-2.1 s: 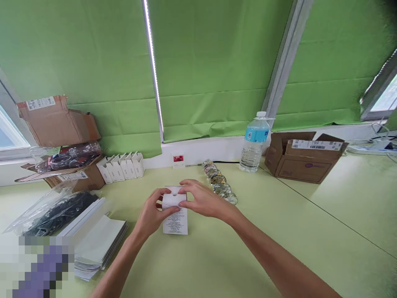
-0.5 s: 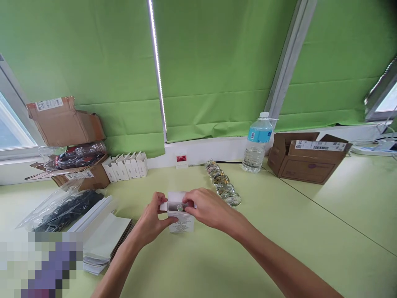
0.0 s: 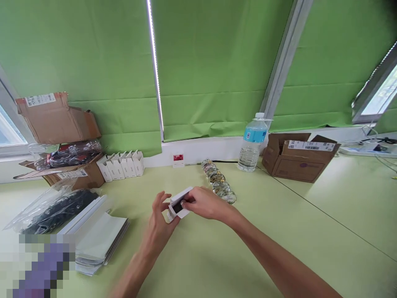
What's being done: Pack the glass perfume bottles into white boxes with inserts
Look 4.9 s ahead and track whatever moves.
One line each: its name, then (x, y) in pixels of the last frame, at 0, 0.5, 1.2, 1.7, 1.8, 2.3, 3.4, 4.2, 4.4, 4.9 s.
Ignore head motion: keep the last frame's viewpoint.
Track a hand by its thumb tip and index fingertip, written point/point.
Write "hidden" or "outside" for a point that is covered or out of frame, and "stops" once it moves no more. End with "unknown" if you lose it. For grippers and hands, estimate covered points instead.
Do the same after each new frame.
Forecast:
white box with green flower picture: (179, 206) (178, 204) (180, 203) (181, 202) (180, 201) (175, 197) stops
clear glass perfume bottle: hidden hidden hidden hidden hidden (185, 198) (189, 226) (184, 217) stops
silver bottle cap: (179, 208) hidden hidden hidden hidden (194, 191) hidden (202, 204) (200, 213) hidden
left hand: (178, 215)/(167, 195) (169, 217)/(171, 206) (167, 219)/(171, 208) (168, 217)/(170, 207) (168, 216)/(171, 206) (161, 211)/(163, 203) (197, 230)/(191, 224) (185, 221)/(183, 214) (184, 221)/(182, 214) (184, 223)/(186, 216)
right hand: (186, 203)/(190, 211) (186, 204)/(187, 208) (186, 208)/(183, 210) (186, 207)/(182, 210) (185, 205)/(182, 209) (194, 194)/(195, 197) (197, 216)/(199, 215) (205, 210)/(202, 204) (207, 218)/(200, 214) (199, 221)/(199, 213)

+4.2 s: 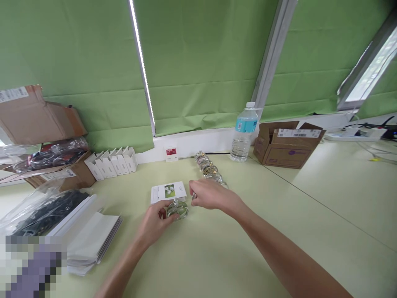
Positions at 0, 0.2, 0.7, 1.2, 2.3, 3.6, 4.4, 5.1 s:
clear glass perfume bottle: (177, 210) (176, 210) (177, 209) (175, 211) (174, 203) stops
silver bottle cap: (194, 196) (193, 206) hidden hidden hidden hidden (192, 209) (192, 209)
small spray pump: hidden hidden hidden (175, 199) hidden hidden (183, 182) (200, 208)
left hand: (178, 214)/(176, 207) (176, 215)/(175, 207) (176, 216)/(179, 209) (175, 215)/(177, 208) (172, 209)/(172, 200) (174, 208)/(174, 199) (174, 208)/(173, 200) (175, 208)/(172, 202)
right hand: (197, 202)/(194, 196) (199, 210)/(193, 206) (191, 213)/(192, 206) (177, 205)/(175, 203) (175, 194)/(179, 197) (178, 195)/(183, 200) (186, 180)/(192, 189) (206, 211)/(206, 214)

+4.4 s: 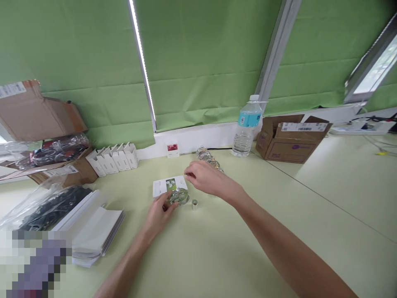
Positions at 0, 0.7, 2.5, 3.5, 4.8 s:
clear glass perfume bottle: (179, 197) (179, 197) (226, 196) stops
silver bottle cap: (195, 204) (195, 204) (195, 204) (221, 205) hidden
small spray pump: (185, 177) (203, 203) (207, 205) (207, 205) (217, 211)
left hand: (177, 203)/(175, 195) (177, 203)/(174, 197) (186, 210)/(184, 214) stops
right hand: (188, 175)/(195, 184) (209, 206)/(209, 208) (244, 204)/(250, 201) (227, 209)/(225, 209) (221, 221)/(221, 225)

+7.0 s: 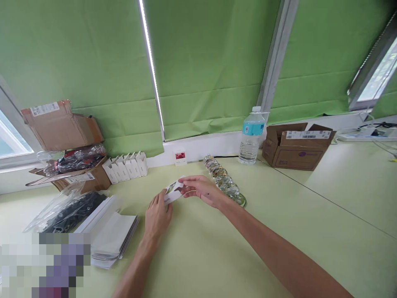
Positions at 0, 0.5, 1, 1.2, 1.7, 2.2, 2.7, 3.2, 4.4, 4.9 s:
white box with green flower picture: (173, 193) (183, 198) (189, 202) (191, 205) (187, 210) stops
white cardboard insert: hidden (184, 178) (187, 181) (190, 176) (197, 172) (184, 192) (167, 192) (166, 184) (100, 203) (97, 210)
left hand: (169, 204)/(168, 190) (177, 201)/(178, 192) (183, 205)/(186, 197) (184, 207)/(186, 198) (179, 203)/(172, 192) (180, 205)/(174, 184) (159, 190)/(151, 188) (162, 190)/(157, 184) (95, 225)/(97, 207) (92, 226)/(95, 214)
right hand: (184, 182)/(179, 182) (191, 187)/(190, 186) (193, 180)/(192, 181) (197, 169)/(194, 171) (206, 158)/(204, 161) (186, 173)/(183, 176) (187, 192)/(185, 192) (188, 185)/(185, 180) (172, 225)/(173, 230) (173, 227)/(172, 232)

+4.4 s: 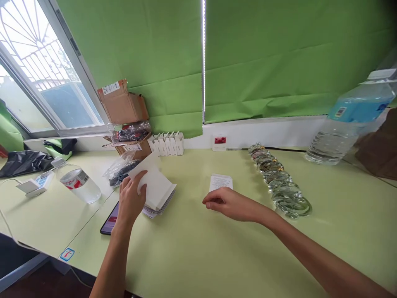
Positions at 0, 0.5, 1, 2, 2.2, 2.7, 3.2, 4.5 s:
white box with green flower picture: (221, 184) (221, 184) (221, 184) (221, 190) (216, 170) (193, 156) (185, 146) (185, 144)
white cardboard insert: (146, 170) (144, 175) (150, 176) stops
left hand: (144, 185)/(145, 172) (142, 185)/(144, 177) (146, 189)/(152, 185) (217, 193)/(213, 182) (212, 183)/(203, 167) (196, 167)/(191, 165) (186, 155)/(181, 156) (218, 146)/(222, 139)

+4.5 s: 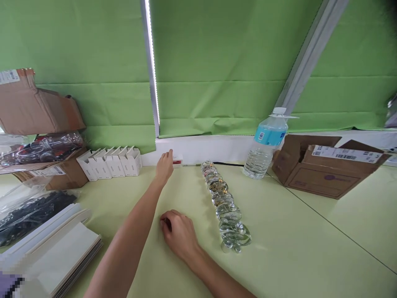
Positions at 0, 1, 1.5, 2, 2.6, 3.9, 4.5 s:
white box with red flower picture: (177, 161) (167, 237) (166, 239) (168, 245) (160, 237) (149, 258) (167, 234)
left hand: (171, 164)/(175, 156) (175, 243)/(169, 206) (179, 254)/(166, 215) (180, 254)/(168, 220) (177, 249)/(154, 212) (153, 254)/(142, 235) (163, 249)/(168, 234)
right hand: (165, 222)/(160, 222) (169, 216)/(169, 217) (172, 237)/(175, 239) (180, 244)/(182, 244) (180, 214)/(172, 205) (167, 241)/(162, 252) (172, 232)/(180, 245)

